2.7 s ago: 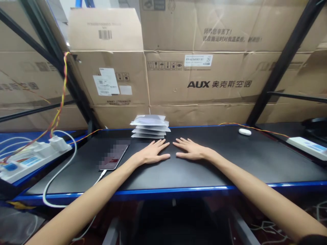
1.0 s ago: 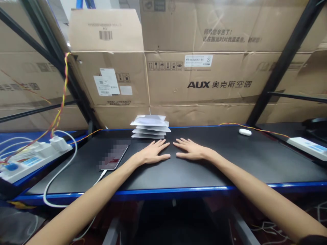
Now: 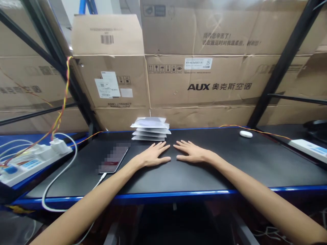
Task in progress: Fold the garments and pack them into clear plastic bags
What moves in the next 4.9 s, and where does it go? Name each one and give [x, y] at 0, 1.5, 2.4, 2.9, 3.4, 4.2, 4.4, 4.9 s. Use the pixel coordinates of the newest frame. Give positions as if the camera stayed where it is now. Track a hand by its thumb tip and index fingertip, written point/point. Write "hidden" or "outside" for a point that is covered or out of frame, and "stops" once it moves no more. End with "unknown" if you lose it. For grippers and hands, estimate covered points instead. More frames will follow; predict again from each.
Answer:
frosted plastic bag: [150, 121] [150, 121] [153, 122] [156, 119] [177, 149] [175, 148] [176, 148] [186, 144]

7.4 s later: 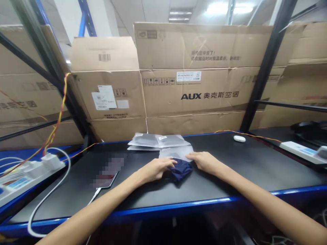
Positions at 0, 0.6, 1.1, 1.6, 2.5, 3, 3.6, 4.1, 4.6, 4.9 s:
navy blue garment: [179, 170] [176, 171] [173, 168] [173, 165] [174, 167] [179, 168] [175, 167] [172, 169] stops
left hand: [166, 169]/[175, 171] [165, 174]/[171, 173] [156, 175]/[171, 165] [168, 175]/[172, 167] [155, 162]/[159, 161] [169, 175]/[169, 166] [144, 159]/[145, 154] [143, 165]/[147, 160] [147, 166]/[149, 166] [145, 168]/[146, 169]

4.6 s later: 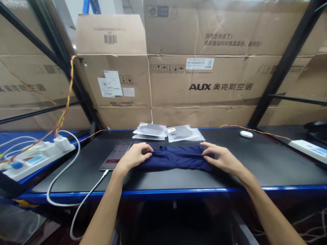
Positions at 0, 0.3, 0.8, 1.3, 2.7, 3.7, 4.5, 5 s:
frosted plastic bag: [180, 133] [180, 133] [180, 133] [180, 133] [180, 133] [180, 133] [182, 131] [182, 142]
navy blue garment: [175, 158] [176, 158] [178, 166] [179, 166] [178, 165] [179, 167] stops
left hand: [152, 154]/[153, 153] [150, 155]/[151, 155] [154, 171]/[150, 176] [158, 157]/[160, 158] [163, 141]/[161, 142] [171, 156]/[172, 149] [177, 131]/[181, 129] [170, 149]/[174, 146]
right hand: [205, 157]/[204, 157] [210, 158]/[209, 158] [212, 172]/[209, 175] [200, 155]/[204, 158] [195, 138]/[195, 138] [184, 164]/[180, 149] unknown

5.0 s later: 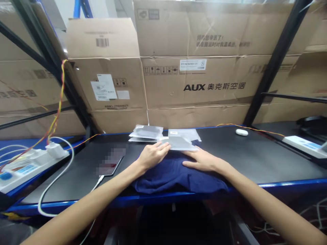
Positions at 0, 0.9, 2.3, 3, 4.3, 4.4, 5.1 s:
frosted plastic bag: [178, 144] [174, 147] [173, 145] [175, 144] [180, 132] stops
black garment: hidden hidden hidden hidden [174, 164] [173, 164] [188, 154]
left hand: [167, 150]/[171, 147] [157, 155]/[160, 156] [152, 149]/[160, 149] [173, 151]/[173, 149] [160, 174]/[177, 162] [159, 173]/[176, 161] [182, 159]/[183, 152]
right hand: [184, 164]/[178, 150] [177, 161]/[177, 160] [193, 149]/[197, 153] [187, 152]/[192, 156] [194, 134]/[188, 133] [194, 135]/[189, 133] [198, 157]/[191, 152]

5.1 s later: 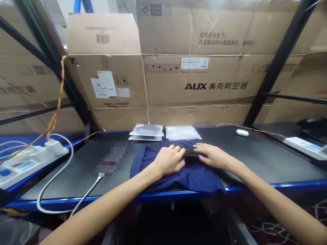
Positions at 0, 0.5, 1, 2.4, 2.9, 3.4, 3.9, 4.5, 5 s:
black garment: [188, 154] [181, 157] [188, 145] [182, 155] [184, 156] [175, 155] [172, 156] [174, 158] [174, 161]
left hand: [182, 159]/[183, 151] [163, 161]/[182, 154] [182, 152]/[181, 148] [166, 158]/[167, 155] [178, 160]/[178, 155] [148, 145]/[148, 144] [142, 151]/[146, 145] [148, 152]/[148, 154] [139, 168]/[143, 171]
right hand: [198, 156]/[191, 152] [203, 161]/[195, 153] [203, 159]/[196, 151] [203, 159]/[197, 150] [203, 159]/[197, 150] [203, 158]/[197, 150] [203, 159]/[197, 149] [209, 158]/[206, 158] [213, 176]/[211, 180]

